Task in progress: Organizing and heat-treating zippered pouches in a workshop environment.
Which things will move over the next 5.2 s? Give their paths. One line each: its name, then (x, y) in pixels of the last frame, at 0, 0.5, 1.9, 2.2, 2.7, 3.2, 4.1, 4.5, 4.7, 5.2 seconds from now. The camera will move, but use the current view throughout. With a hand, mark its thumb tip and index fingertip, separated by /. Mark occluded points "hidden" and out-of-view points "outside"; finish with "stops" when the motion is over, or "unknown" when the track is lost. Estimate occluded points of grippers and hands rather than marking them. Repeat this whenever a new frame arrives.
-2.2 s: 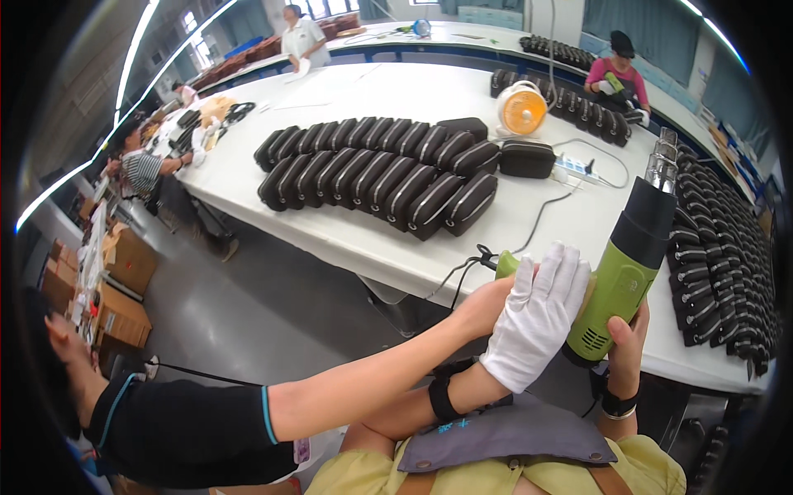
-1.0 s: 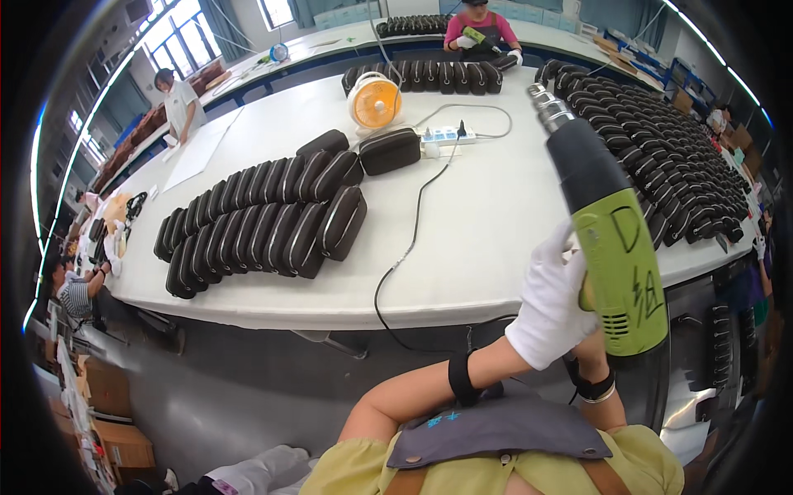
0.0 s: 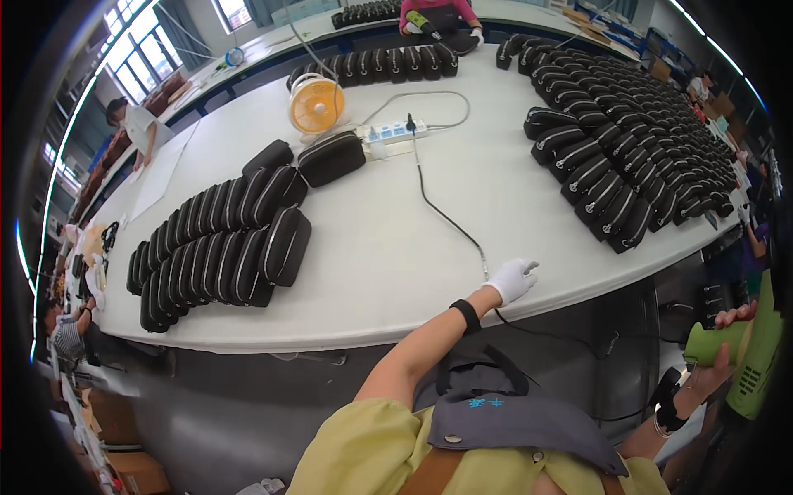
green heat gun: (756, 353) (694, 240) (454, 281) (439, 268) (428, 256) (430, 243) (354, 257) (373, 253) (383, 249) (402, 243)
black zippered pouch: (286, 246) (289, 243) (315, 271) (324, 269) (317, 278) (342, 268) (354, 264) (364, 257) (356, 247) (353, 240)
black power cord: (481, 254) (420, 199) stops
left hand: (532, 283)/(531, 264) (296, 249)/(261, 223) (349, 253)/(344, 247) (318, 260)/(307, 248) (272, 282)/(269, 280) (300, 274)/(296, 272) (331, 302)/(314, 289) (353, 281)/(335, 257) (351, 271)/(330, 251) (353, 264)/(328, 244)
right hand: (723, 345)/(747, 300) (649, 295)/(654, 242) (447, 326)/(443, 303) (441, 311)/(433, 296) (436, 299)/(426, 289) (437, 292)/(429, 274) (362, 308)/(359, 291) (376, 311)/(375, 283) (386, 312)/(384, 276) (402, 309)/(399, 274)

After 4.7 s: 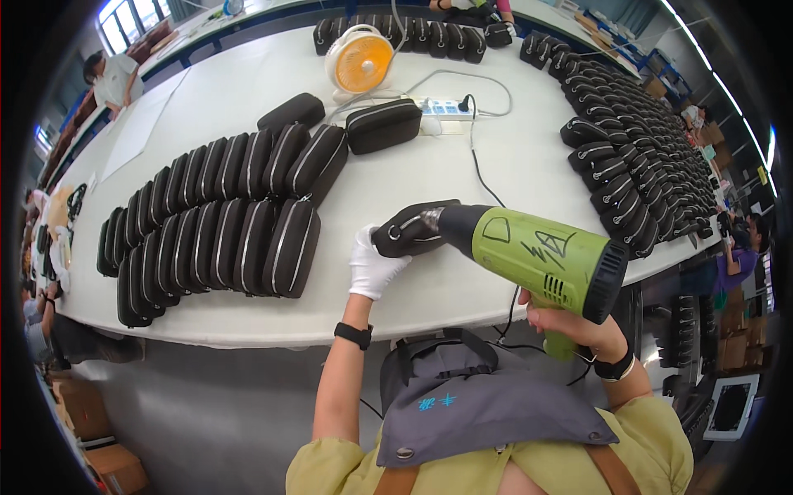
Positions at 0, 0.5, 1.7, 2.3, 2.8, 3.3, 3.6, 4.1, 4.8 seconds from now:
green heat gun: (527, 251) (545, 247) (477, 241) (489, 225) (525, 250) (561, 257) (545, 208) (567, 244) (568, 240)
black zippered pouch: (413, 230) (416, 223) (427, 251) (427, 251) (427, 251) (427, 251) (427, 251) (429, 252) (419, 263)
left hand: (410, 257)/(384, 232) (420, 250)/(390, 226) (335, 299)/(325, 290) (333, 300)/(324, 291) (332, 299)/(322, 292) (328, 301)/(319, 291) (323, 302)/(316, 293) (430, 253)/(411, 212) (428, 268)/(427, 236)
right hand: (532, 316)/(523, 278) (544, 312)/(536, 277) (497, 289)/(489, 279) (504, 271)/(496, 259) (536, 297)/(528, 287) (570, 302)/(562, 292) (550, 254)/(540, 245) (570, 283)/(559, 271) (576, 281)/(562, 266)

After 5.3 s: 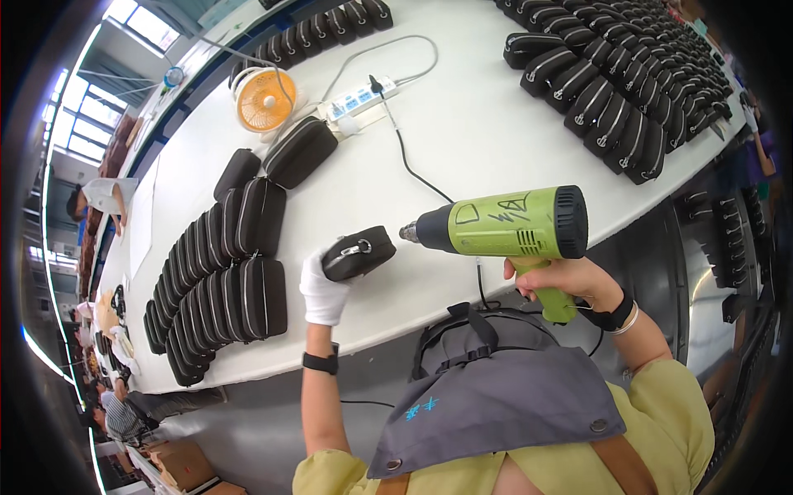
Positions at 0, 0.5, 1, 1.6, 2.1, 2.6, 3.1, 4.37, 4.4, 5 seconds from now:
green heat gun: (502, 225) (487, 268) (448, 249) (430, 275) (403, 277) (355, 234) (328, 290) (403, 277) (404, 278) (394, 266)
black zippered pouch: (358, 254) (360, 269) (362, 272) (362, 272) (362, 272) (362, 272) (362, 272) (335, 256) (335, 257) (333, 286)
left hand: (355, 274)/(329, 250) (373, 309)/(348, 300) (324, 328)/(311, 327) (325, 328)/(314, 326) (328, 327)/(317, 323) (328, 326)/(320, 321) (338, 330)/(321, 321) (345, 276)/(312, 267) (345, 277)/(312, 267) (337, 316)/(306, 307)
right hand: (520, 282)/(501, 259) (512, 314)/(498, 296) (470, 297)/(461, 283) (460, 322)/(453, 308) (434, 329)/(423, 312) (387, 287)/(379, 267) (359, 336)/(357, 323) (439, 344)/(418, 305) (438, 347)/(417, 310) (423, 326)/(406, 300)

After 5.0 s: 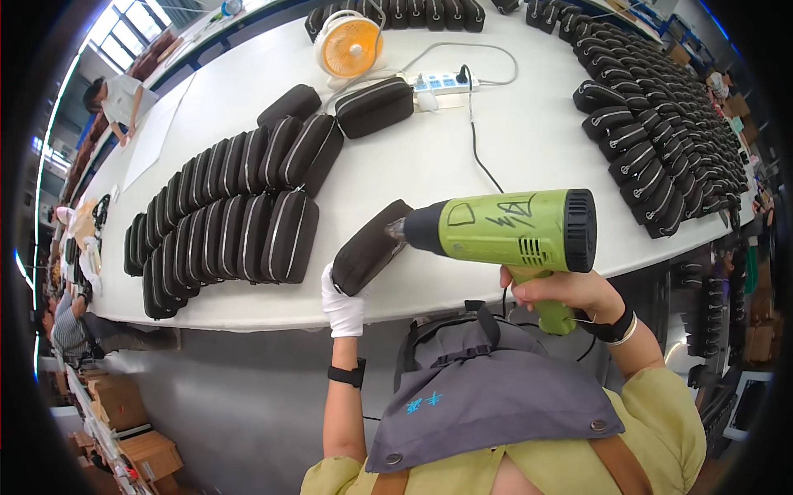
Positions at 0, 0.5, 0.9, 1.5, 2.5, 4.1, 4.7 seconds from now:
green heat gun: (502, 230) (498, 230) (510, 227) (542, 228) (538, 236) (706, 334) (730, 310)
black zippered pouch: (372, 247) (370, 263) (380, 254) (386, 242) (384, 250) (572, 158) (593, 175)
left hand: (367, 280)/(337, 261) (359, 293)/(335, 275) (380, 280)/(348, 231) (387, 268)/(358, 233) (363, 256)/(357, 252) (559, 174)/(552, 144) (572, 175)/(587, 151)
right hand: (517, 291)/(501, 265) (514, 290)/(499, 264) (520, 284)/(510, 266) (553, 298)/(538, 265) (544, 301)/(535, 275) (673, 359)/(688, 329) (700, 333)/(714, 308)

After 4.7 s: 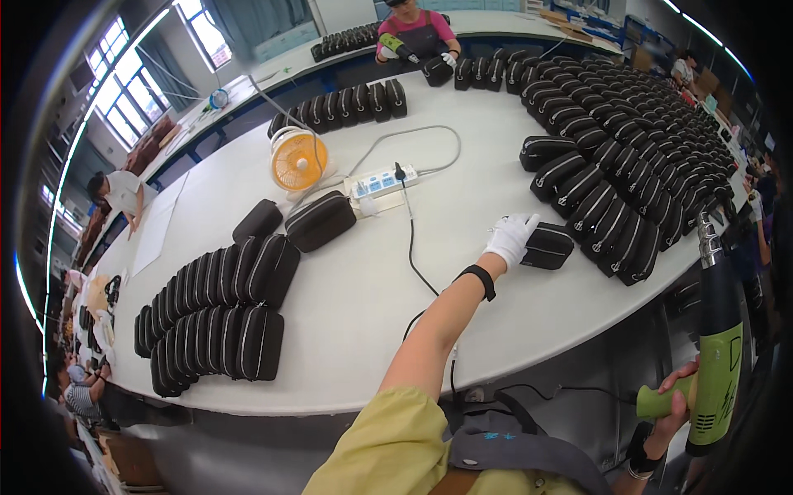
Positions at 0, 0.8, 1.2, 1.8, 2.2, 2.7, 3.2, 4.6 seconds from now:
green heat gun: (716, 353) (494, 377) (488, 375) (480, 355) (483, 354) (478, 346) (461, 351) (431, 352)
black zippered pouch: (320, 220) (325, 221) (351, 271) (332, 335) (338, 335) (338, 335) (337, 335) (347, 332)
left hand: (521, 248)/(532, 219) (321, 241)/(306, 205) (336, 289)/(340, 259) (387, 351)/(382, 313) (365, 320)/(360, 309) (378, 327)/(374, 322) (375, 327)/(372, 323) (344, 348)/(328, 325)
right hand: (675, 394)/(696, 355) (478, 430)/(485, 400) (461, 429)/(467, 408) (468, 403)/(466, 384) (480, 401)/(474, 386) (477, 390)/(470, 378) (461, 396)/(454, 384) (432, 410)/(429, 382)

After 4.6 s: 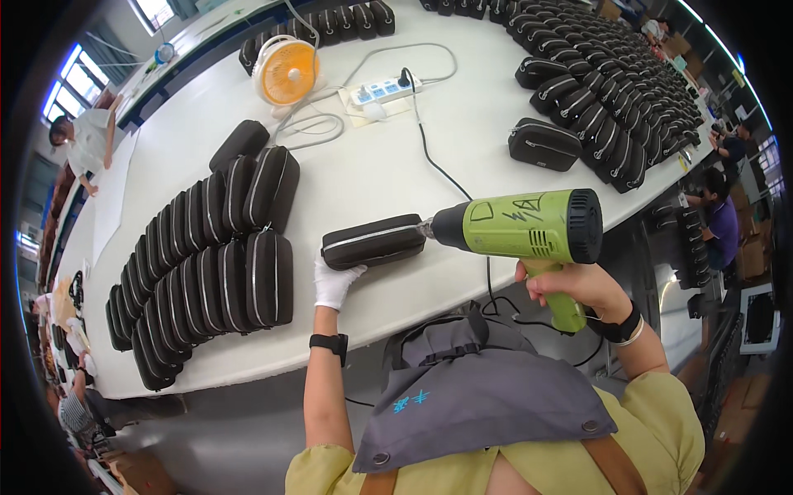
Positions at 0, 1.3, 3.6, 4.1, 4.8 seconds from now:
green heat gun: (518, 225) (478, 217) (434, 231) (441, 199) (492, 208)
black zippered pouch: (373, 243) (394, 233) (390, 243) stops
left hand: (365, 266)/(341, 244) (387, 261)/(364, 233) (328, 305)/(321, 300) stops
right hand: (532, 285)/(515, 259) (495, 284)/(479, 254) (462, 283)/(454, 269) (465, 259)/(454, 241) (511, 261)/(504, 251)

